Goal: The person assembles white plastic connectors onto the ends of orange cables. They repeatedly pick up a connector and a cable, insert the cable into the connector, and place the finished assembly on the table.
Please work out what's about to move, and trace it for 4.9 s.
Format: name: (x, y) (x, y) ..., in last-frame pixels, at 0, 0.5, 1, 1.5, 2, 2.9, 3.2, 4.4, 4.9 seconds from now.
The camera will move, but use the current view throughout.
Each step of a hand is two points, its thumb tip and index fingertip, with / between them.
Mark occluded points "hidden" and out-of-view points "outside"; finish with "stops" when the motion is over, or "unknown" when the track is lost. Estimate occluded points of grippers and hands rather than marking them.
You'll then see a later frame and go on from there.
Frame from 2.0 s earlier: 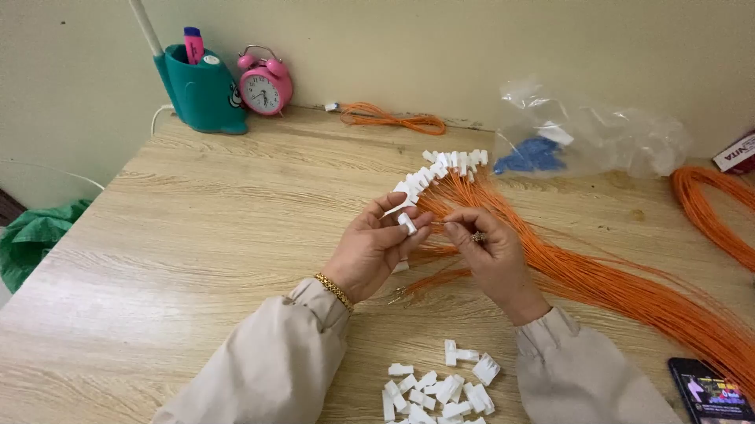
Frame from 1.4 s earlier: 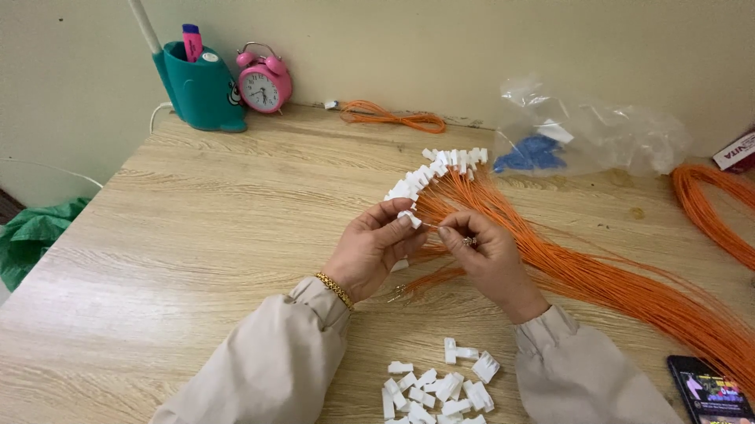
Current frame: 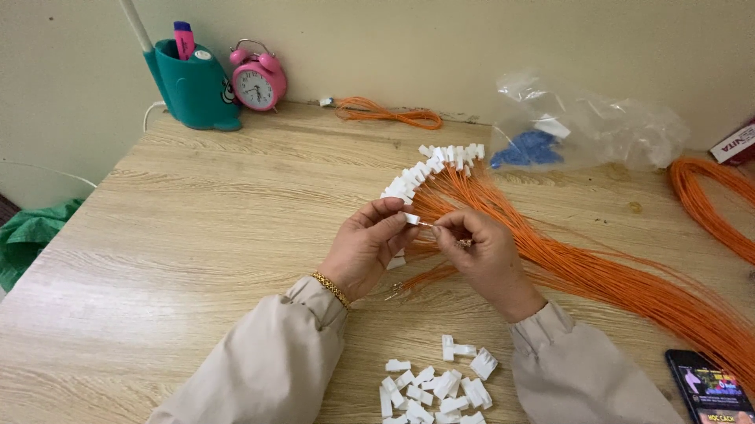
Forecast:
white plastic connector: (447, 347) (447, 347) (447, 347) (447, 347) (447, 347) (447, 347) (447, 347) (443, 321) hidden
small bunch of orange cables: (464, 243) (462, 244) (457, 244) (455, 244) (457, 238) (458, 233) (501, 213) (484, 223) (466, 231)
left hand: (404, 215)/(401, 204) (407, 219)/(402, 207) (406, 219)/(402, 209) (412, 221)/(406, 211) (411, 221)/(404, 212) (418, 222)/(412, 213) (395, 218)/(391, 206) (444, 339)/(457, 323) (424, 238)/(428, 221)
right hand: (436, 228)/(433, 227) (437, 228)/(436, 227) (434, 230)/(431, 229) (432, 230)/(428, 230) (436, 230)/(432, 230) (435, 226)/(432, 229) (489, 195)/(468, 202) (456, 213)/(461, 225) (433, 231)/(434, 234)

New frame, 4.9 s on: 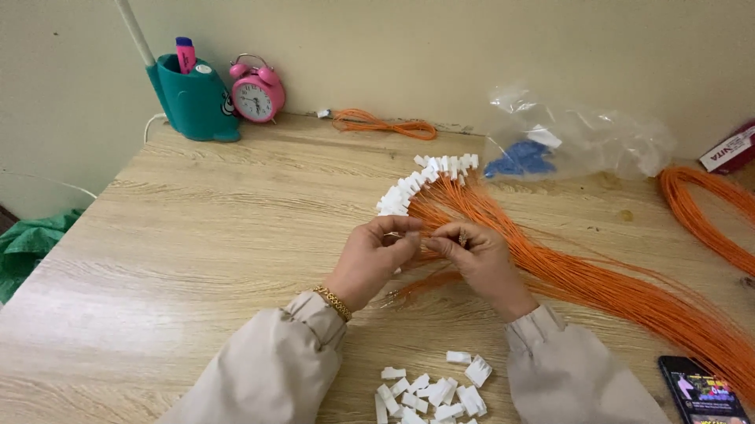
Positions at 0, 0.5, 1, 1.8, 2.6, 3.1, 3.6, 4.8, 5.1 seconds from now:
white plastic connector: hidden hidden hidden (401, 215) (412, 225) (411, 228) (414, 227) (420, 231) (422, 233)
small bunch of orange cables: (460, 238) (453, 240) (457, 240) (458, 238) (458, 246) (456, 246) (455, 237) (451, 248) (449, 249)
left hand: (419, 245)/(423, 228) (417, 237)/(419, 234) (412, 240)/(418, 226) (410, 218)/(409, 204) (408, 215)/(407, 212) (414, 220)/(409, 216) (407, 218)/(409, 213) (414, 221)/(413, 219) (417, 223)/(416, 221)

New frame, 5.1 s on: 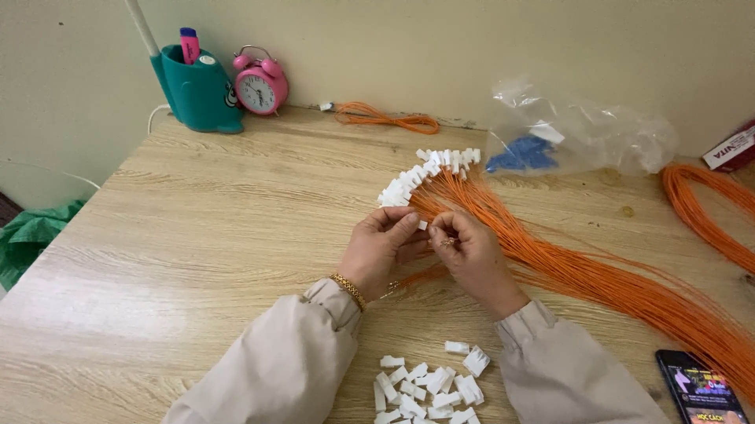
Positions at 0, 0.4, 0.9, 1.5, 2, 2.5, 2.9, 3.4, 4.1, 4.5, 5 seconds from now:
white plastic connector: (422, 225) (407, 211) hidden hidden hidden hidden hidden hidden hidden hidden hidden
white plastic connector: (457, 347) (457, 347) (457, 347) (457, 347) (457, 347) (457, 347) (457, 347) (457, 347) (464, 345) (466, 326) (407, 217)
small bunch of orange cables: (449, 241) (471, 218) (457, 219) (435, 219) (437, 213) (449, 217) (450, 223) (456, 225) (470, 222) (464, 224) (471, 224)
left hand: (418, 215)/(417, 214) (407, 207)/(403, 201) (450, 227)/(444, 209) (428, 221)/(427, 215) (421, 211)/(423, 210) (422, 215)/(425, 214) (424, 217)/(428, 213) (421, 218)/(421, 217) (463, 361)/(466, 340) (462, 331)/(468, 325) (404, 207)/(408, 196)
right hand: (432, 229)/(429, 234) (460, 206)/(442, 207) (444, 220)/(430, 219) (431, 227)/(425, 232) (438, 221)/(433, 224) (432, 220)/(430, 216) (435, 222)/(431, 215) (438, 223)/(435, 220) (446, 214)/(443, 213) (447, 221)/(443, 225) (451, 218)/(447, 215)

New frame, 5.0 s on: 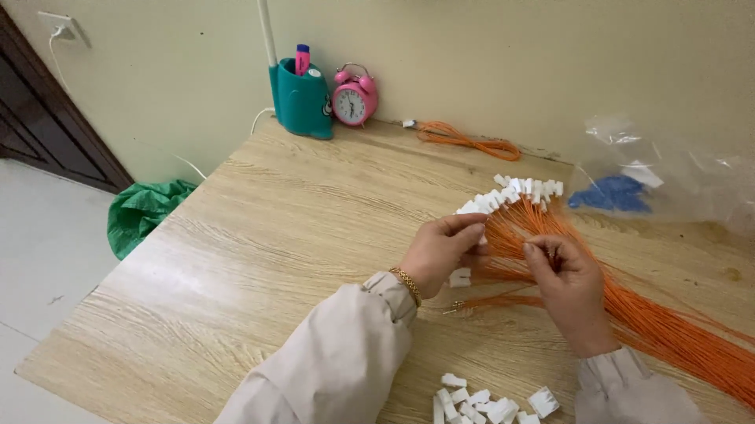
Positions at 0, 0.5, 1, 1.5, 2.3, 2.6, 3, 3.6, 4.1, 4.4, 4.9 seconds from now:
white plastic connector: (481, 239) (488, 236) (488, 236) (492, 239) (495, 245) (496, 246) (496, 247) (500, 246) hidden hidden hidden
white plastic connector: (540, 405) (540, 405) (540, 405) (540, 405) (540, 405) (540, 405) (540, 405) (540, 405) (540, 405) (528, 364) (510, 303)
small bunch of orange cables: (552, 257) (540, 262) (541, 262) (540, 261) (534, 264) (533, 263) (531, 265) (532, 262) (578, 242) (576, 238) (561, 247)
left hand: (480, 230)/(485, 219) (479, 234)/(482, 224) (479, 232)/(483, 225) (486, 235)/(486, 226) (490, 242)/(489, 232) (490, 242)/(489, 233) (488, 239)/(488, 234) (492, 240)/(493, 232) (529, 292)/(536, 280) outside/(559, 378) (559, 394)/(560, 395)
right hand: (530, 248)/(526, 244) (515, 253)/(516, 248) (515, 252)/(517, 250) (514, 254)/(513, 250) (511, 255)/(509, 250) (511, 256)/(511, 250) (509, 260)/(508, 254) (512, 253)/(509, 249) (565, 234)/(544, 230) (554, 235)/(536, 235) (545, 239)/(534, 239)

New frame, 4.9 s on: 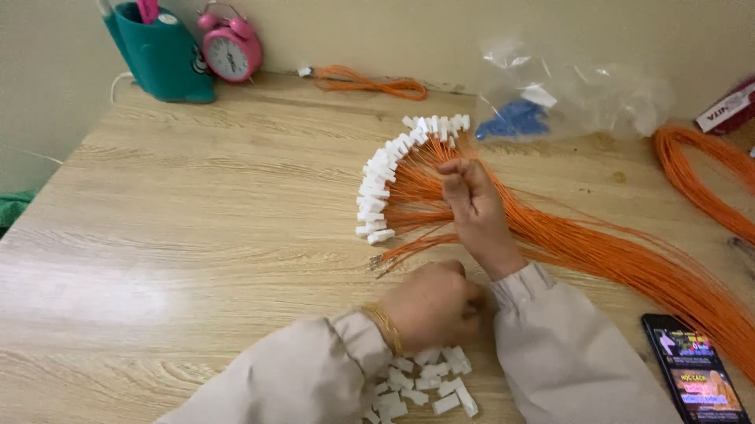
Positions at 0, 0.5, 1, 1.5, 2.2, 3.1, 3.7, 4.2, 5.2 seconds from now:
white plastic connector: (424, 245) (402, 195) (401, 199) (403, 205) (408, 201) (404, 191) (408, 190) (406, 192) (393, 180)
small bunch of orange cables: (465, 180) (453, 193) (447, 194) (448, 199) (447, 196) (445, 204) (444, 201) (440, 199) (444, 175)
left hand: (479, 320)/(481, 320) (396, 176)/(401, 182) (398, 181)/(407, 185) (404, 186)/(407, 193) (403, 187)/(411, 192) (393, 181)/(400, 184) (397, 185)/(401, 190) (397, 183)/(400, 187) (388, 176)/(389, 171)
right hand: (449, 175)/(440, 177) (424, 186)/(417, 184) (423, 191)/(420, 184) (421, 199)/(420, 193) (421, 194)/(420, 189) (422, 199)/(418, 194) (421, 195)/(421, 183) (425, 198)/(424, 196) (439, 175)/(431, 172)

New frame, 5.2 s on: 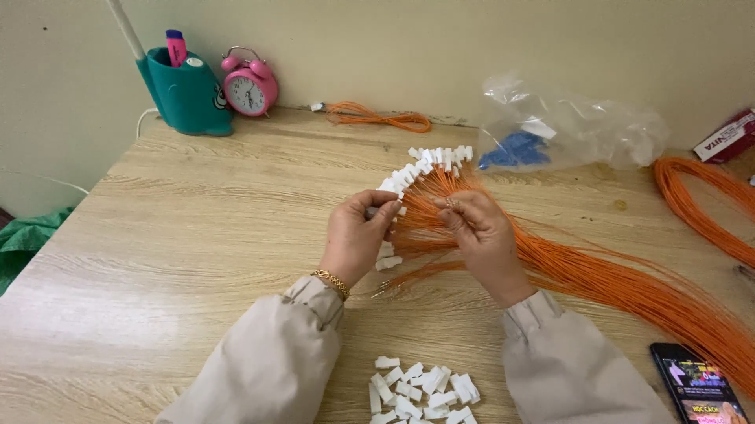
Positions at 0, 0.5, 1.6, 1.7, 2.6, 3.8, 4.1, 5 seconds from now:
white plastic connector: hidden hidden (386, 224) (384, 223) (387, 226) (407, 218) (411, 220) (413, 223)
small bunch of orange cables: (449, 205) (429, 219) (447, 219) (447, 220) (448, 226) stops
left hand: (396, 205)/(396, 201) (424, 222)/(425, 213) (411, 216)/(414, 216) (410, 216)/(413, 215) (414, 218)/(416, 226) (405, 219)/(405, 197) (408, 222)/(408, 207) (407, 224)/(416, 216)
right hand: (444, 206)/(436, 202) (428, 227)/(418, 223) (432, 222)/(426, 213) (432, 219)/(425, 213) (428, 225)/(424, 214) (427, 223)/(425, 220) (431, 228)/(430, 222) (427, 227)/(423, 228)

